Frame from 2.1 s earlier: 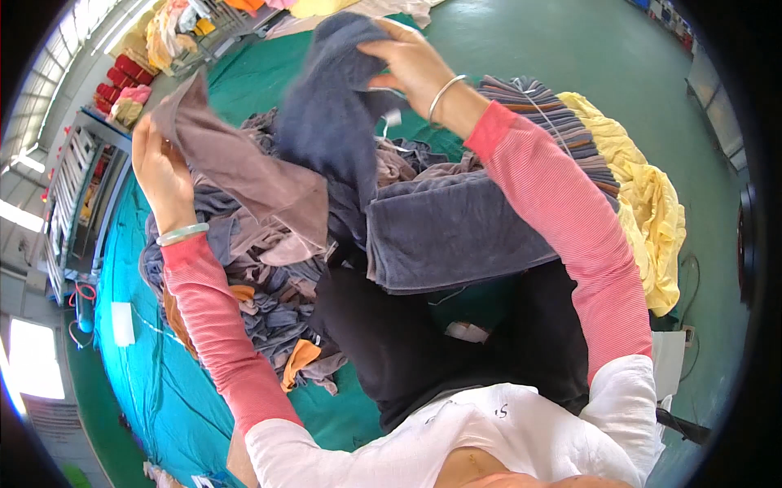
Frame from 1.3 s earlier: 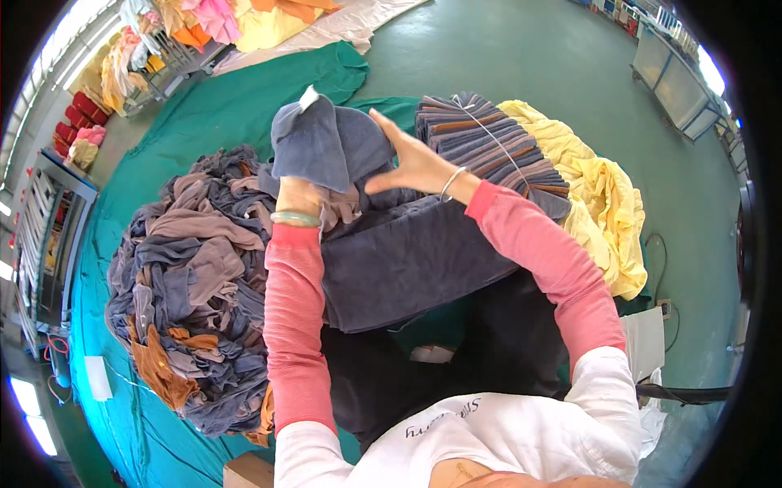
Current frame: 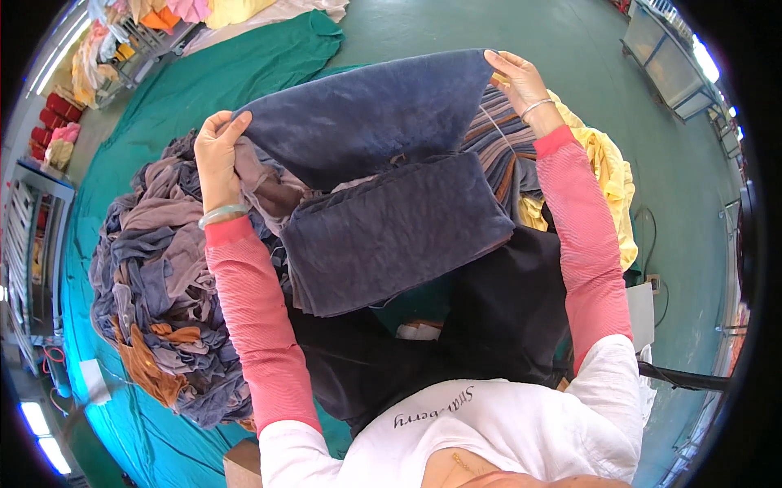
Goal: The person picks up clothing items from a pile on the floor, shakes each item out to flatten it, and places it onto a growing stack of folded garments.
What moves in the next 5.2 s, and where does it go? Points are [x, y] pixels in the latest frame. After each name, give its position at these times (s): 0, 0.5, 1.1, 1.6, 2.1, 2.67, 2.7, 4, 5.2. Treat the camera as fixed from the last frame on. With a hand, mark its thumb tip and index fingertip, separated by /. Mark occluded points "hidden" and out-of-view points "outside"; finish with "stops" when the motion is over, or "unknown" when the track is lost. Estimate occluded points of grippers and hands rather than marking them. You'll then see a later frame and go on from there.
blue-gray towel: [367, 120] [414, 206] [407, 204] [399, 231] [416, 246] stops
mauve towel with logo: [269, 185] hidden hidden [261, 295] [303, 142] [363, 107] [374, 111] [387, 94] [374, 56]
left hand: [247, 116]/[242, 105] [227, 336]/[219, 325] [322, 276]/[315, 251] [257, 276]/[249, 268] [369, 17]/[349, 36] [315, 82]/[337, 87] [322, 95]/[361, 106] [237, 73]/[239, 63] [121, 87]/[104, 42]
right hand: [492, 55]/[491, 54] [634, 178]/[622, 173] [496, 185]/[489, 174] [500, 217]/[498, 197] [333, 161]/[332, 103] [402, 68]/[386, 73] [410, 62]/[395, 69] [530, 41]/[518, 48] [621, 23]/[603, 6]

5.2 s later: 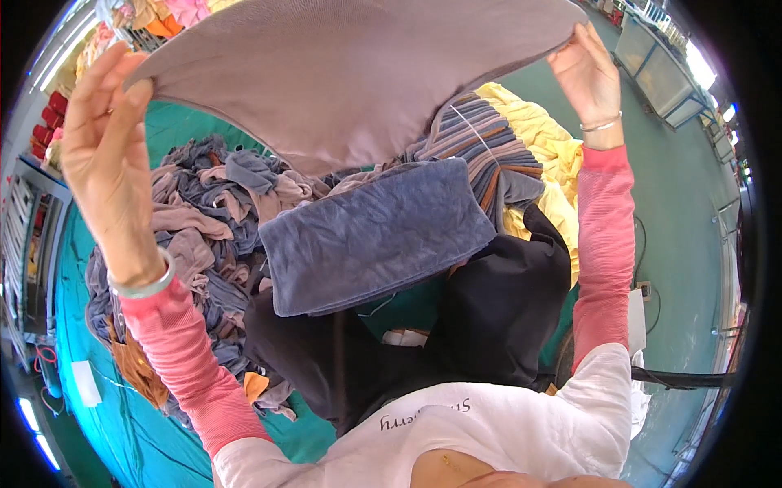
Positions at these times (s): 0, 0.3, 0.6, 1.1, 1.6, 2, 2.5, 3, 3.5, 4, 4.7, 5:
mauve towel with logo: [354, 73] [401, 227] [402, 245] [402, 203] [380, 238] stops
mauve towel: hidden hidden hidden hidden [181, 267] [181, 267] [182, 258] [145, 220] [194, 137] [200, 87] [309, 136] [317, 131]
mauve towel with logo: hidden hidden hidden hidden hidden hidden hidden [170, 263] [246, 215] [261, 228] stops
left hand: [132, 95]/[118, 52] [212, 361]/[207, 365] [271, 296]/[267, 277] [305, 229]/[297, 180] [323, 259]/[309, 211] [272, 227]/[261, 205] [199, 270]/[192, 264] [110, 214]/[116, 195] [141, 110]/[156, 86] [300, 155]/[298, 139] [303, 135]/[316, 134] [344, 165]/[340, 147]
right hand: [592, 29]/[574, 13] [616, 194]/[609, 171] [552, 192]/[544, 181] [509, 174]/[504, 144] [433, 223]/[422, 177] [422, 234]/[404, 184] [419, 239]/[400, 187] [365, 217]/[350, 166] [253, 114]/[245, 104] [175, 26]/[174, 26] [364, 101]/[358, 102] [345, 134]/[346, 96]

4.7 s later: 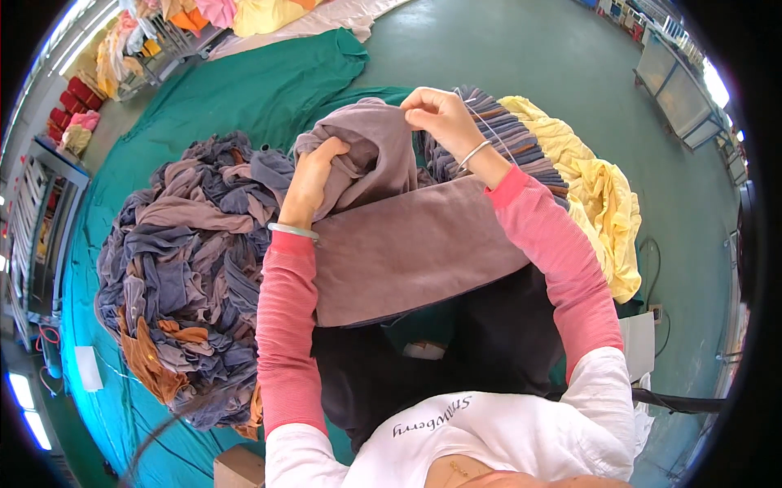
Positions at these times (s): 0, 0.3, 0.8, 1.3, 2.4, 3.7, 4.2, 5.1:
mauve towel: [364, 149] [372, 145] [386, 138] [389, 136] [411, 143] [423, 226] [413, 251] [412, 251]
mauve towel with logo: [297, 236] [297, 236] [297, 236] [297, 236] [297, 236] [297, 236] [267, 303] [328, 106]
left hand: [342, 143]/[355, 143] [384, 178]/[378, 158] [289, 127]/[295, 123] [274, 120]/[285, 116] [291, 124]/[290, 118] [340, 284]/[341, 265] [251, 266]/[246, 257] [316, 152]/[322, 131]
right hand: [406, 114]/[400, 114] [387, 145]/[388, 106] [481, 82]/[470, 84] [503, 87]/[503, 94] [532, 106]/[530, 100] [526, 216]/[518, 200] [514, 234]/[514, 218] outside

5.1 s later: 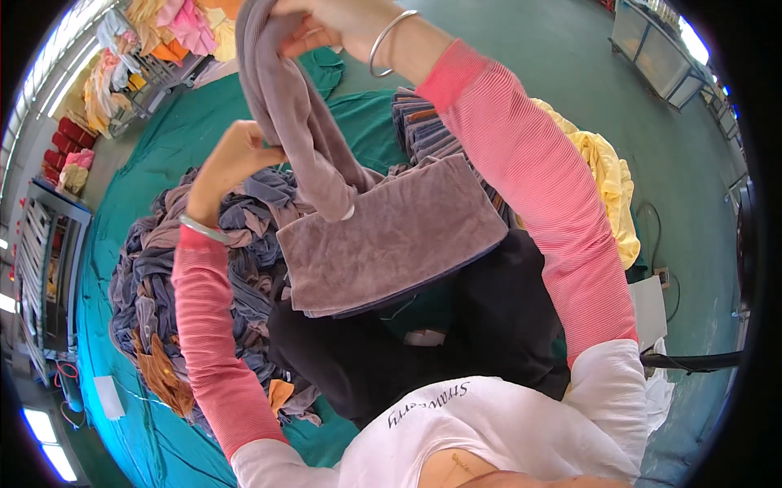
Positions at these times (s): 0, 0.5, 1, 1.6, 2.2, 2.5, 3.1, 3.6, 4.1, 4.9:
mauve towel with logo: [293, 116] [320, 121] [363, 114] [391, 123] [380, 114] [395, 136] [411, 207] [392, 206] [389, 244] [389, 244]
blue-gray towel: hidden hidden hidden hidden hidden hidden hidden hidden [235, 288] [251, 267]
left hand: [290, 157]/[294, 139] [281, 96]/[301, 78] [282, 105]/[293, 103] [270, 134]/[274, 125] [242, 124]/[231, 93] [185, 253]/[171, 216] [315, 237]/[279, 210] [289, 282]/[293, 256] [368, 263]/[352, 218] [242, 262]/[237, 251]
right hand: [273, 3]/[258, 4] [353, 100]/[375, 79] [420, 75]/[412, 76] [481, 53]/[478, 58] [513, 48]/[505, 53] [612, 96]/[597, 92] [504, 158]/[491, 159] [505, 182]/[496, 157] [428, 238]/[406, 190] [428, 236]/[406, 188]

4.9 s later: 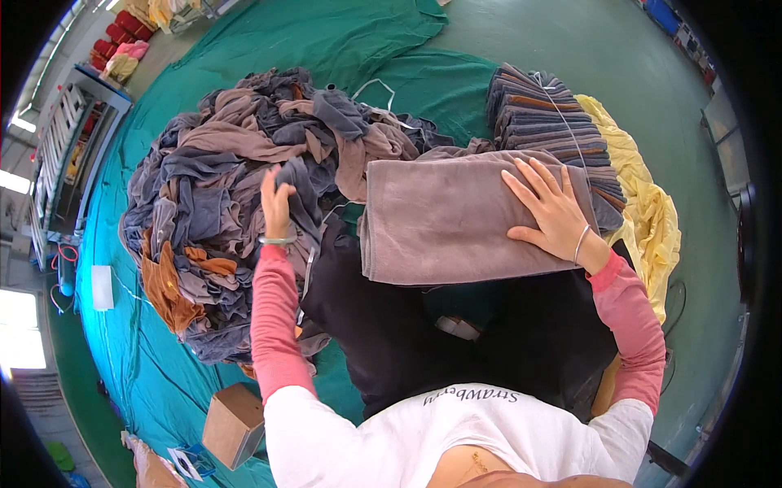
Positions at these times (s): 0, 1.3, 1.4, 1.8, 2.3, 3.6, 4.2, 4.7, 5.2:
blue-gray towel: [299, 195] [499, 85] [499, 93] [511, 96] [510, 90] [519, 181] [478, 221] stops
mauve towel with logo: hidden hidden hidden hidden hidden hidden [279, 217] [279, 217] [260, 199]
left hand: [290, 187]/[287, 172] [472, 91]/[456, 21] [462, 85]/[451, 20] [382, 68]/[396, 44] [382, 38]/[363, 1] [425, 183]/[432, 138] [439, 233]/[443, 180] [286, 235]/[256, 217] [230, 204]/[237, 197]
right hand: [515, 233]/[512, 174] [496, 95]/[513, 90] [518, 81]/[525, 82] [602, 70]/[598, 70] [627, 73]/[618, 76] [617, 199]/[610, 176] [519, 226]/[519, 168] [519, 234]/[518, 175] [514, 233]/[512, 175]

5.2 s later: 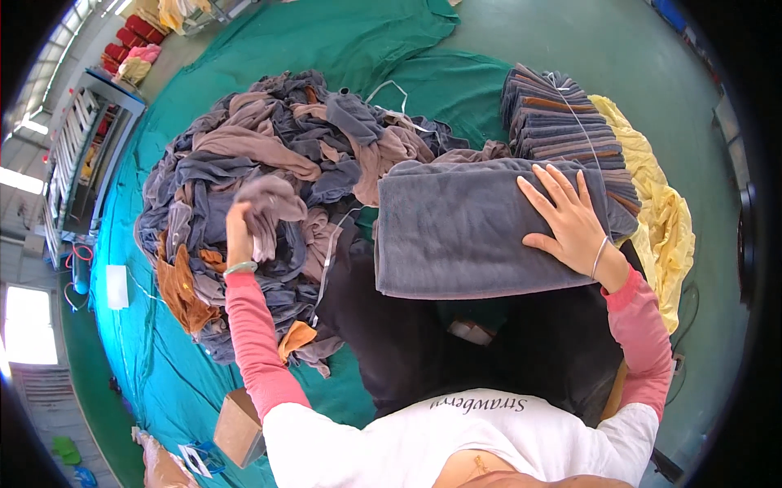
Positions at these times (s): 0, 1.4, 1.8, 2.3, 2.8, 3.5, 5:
mauve towel with logo: [269, 207] [519, 92] [527, 87] [589, 161] [544, 244] [529, 214] [479, 219]
left hand: [239, 211]/[246, 204] [372, 40]/[362, 34] [376, 29]/[356, 4] [266, 213]/[224, 223] [372, 292]/[352, 301] [373, 193]/[369, 190] [375, 194]/[374, 167]
right hand: [525, 241]/[523, 182] [637, 80]/[623, 72] [635, 84]/[634, 75] [722, 220]/[719, 203] [674, 284]/[655, 272] [643, 168]/[632, 147] [530, 230]/[528, 172]

